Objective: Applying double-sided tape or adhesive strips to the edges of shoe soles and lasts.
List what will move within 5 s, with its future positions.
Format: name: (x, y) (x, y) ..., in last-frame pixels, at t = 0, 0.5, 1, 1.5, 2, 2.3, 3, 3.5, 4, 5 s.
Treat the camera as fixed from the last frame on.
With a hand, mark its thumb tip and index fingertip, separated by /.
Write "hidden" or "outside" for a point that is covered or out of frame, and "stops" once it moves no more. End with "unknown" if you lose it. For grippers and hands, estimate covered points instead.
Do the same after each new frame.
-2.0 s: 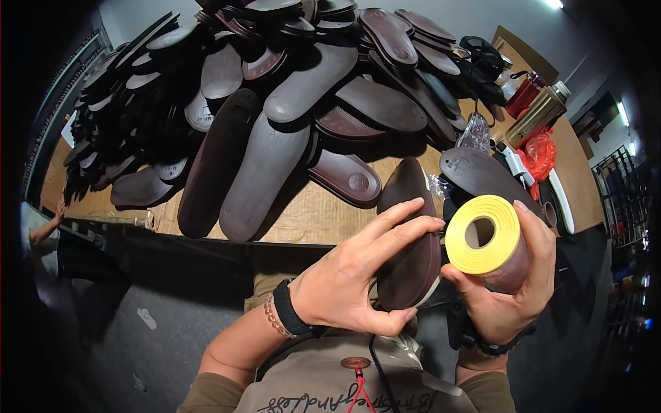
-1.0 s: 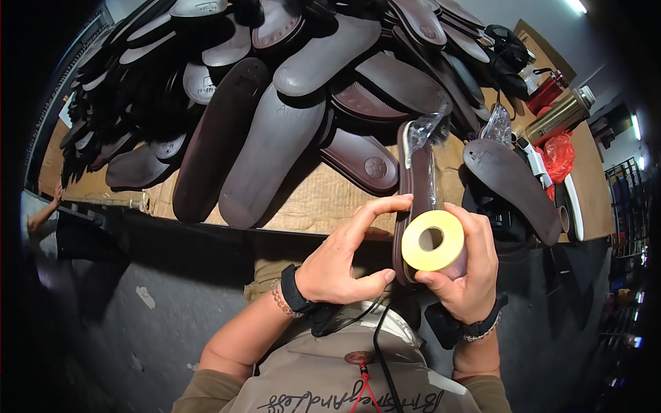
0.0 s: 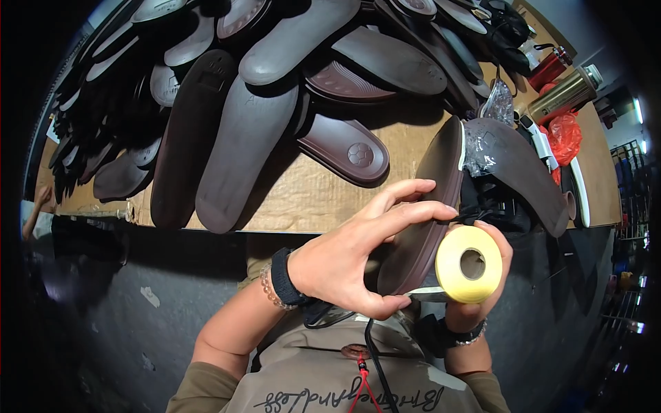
yellow tape roll: (469, 265) (499, 249) (495, 242) (484, 243) (440, 241) (433, 237) (442, 245) (440, 240) (436, 233) (455, 215)
brown sole with taped edge: (428, 206) (427, 212) (426, 212) (426, 209) (408, 200) (406, 192) (403, 192) (404, 190) (412, 179) (410, 183)
left hand: (400, 305)/(448, 211) (403, 304)/(456, 222) (402, 306)/(452, 221) (401, 294)/(447, 219) (363, 286)/(410, 221) (363, 272)/(402, 211) (366, 265)/(411, 205) (370, 263)/(412, 204) (388, 246)/(409, 203) (393, 251)/(408, 194)
right hand: (470, 315)/(483, 220) (443, 268)/(535, 213) (447, 255)/(525, 209) (442, 253)/(515, 211) (403, 251)/(471, 205) (398, 252)/(455, 192) (401, 251)/(467, 209) (403, 246)/(462, 202) (405, 267)/(459, 189) (428, 226)/(475, 176)

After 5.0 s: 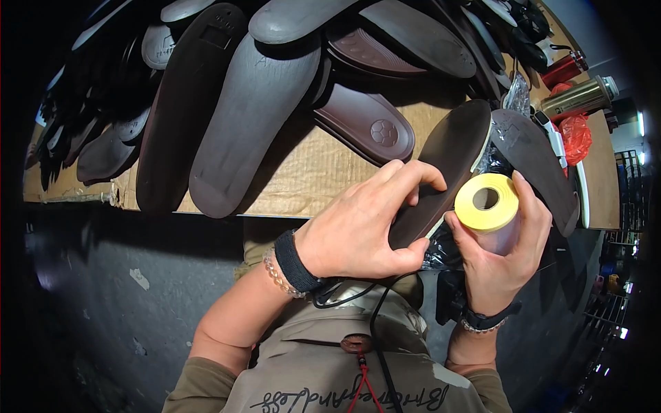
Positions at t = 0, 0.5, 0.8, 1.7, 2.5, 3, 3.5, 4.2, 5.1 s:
yellow tape roll: (487, 210) (485, 206) (474, 208) (472, 224) stops
brown sole with taped edge: (444, 170) (454, 160) (462, 147) (469, 135) (469, 132) (466, 127) (465, 130) (466, 130) (471, 134)
plain brown shoe sole: (538, 161) (538, 161) (538, 161) (538, 161) (538, 161) (538, 161) (521, 140) (513, 145) (544, 161)
left hand: (421, 243)/(441, 182) (434, 220)/(431, 173) (429, 221)/(482, 160) (427, 226)/(482, 199) (427, 233)/(482, 194) (435, 233)/(486, 196) (433, 232)/(487, 194) (437, 227)/(488, 185) (423, 221)/(478, 182)
right hand: (454, 217)/(514, 172) (452, 222)/(516, 161) (438, 222)/(514, 166) (538, 210)/(555, 189) (512, 109)/(500, 100) (488, 134)/(508, 108) (503, 154)/(491, 116) (487, 120)/(491, 120) (531, 188)/(558, 164)

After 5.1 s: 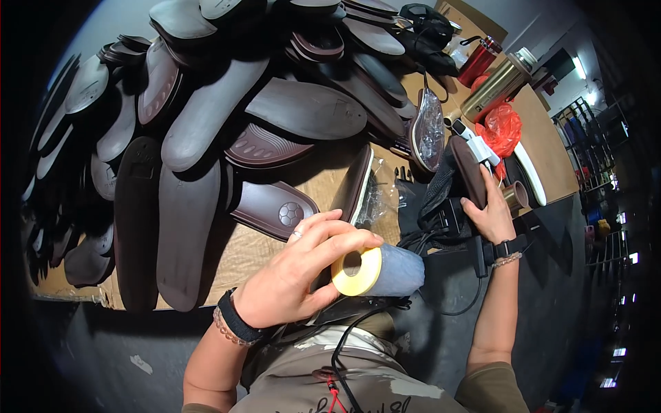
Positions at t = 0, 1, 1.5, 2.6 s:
plain brown shoe sole: (468, 170) (484, 154) stops
plastic-wrapped shoe sole: (428, 131) (432, 115) (432, 114) (423, 130)
right hand: (463, 200)/(486, 165) (406, 150)/(409, 140) (406, 145)/(408, 136) (386, 176)/(417, 182)

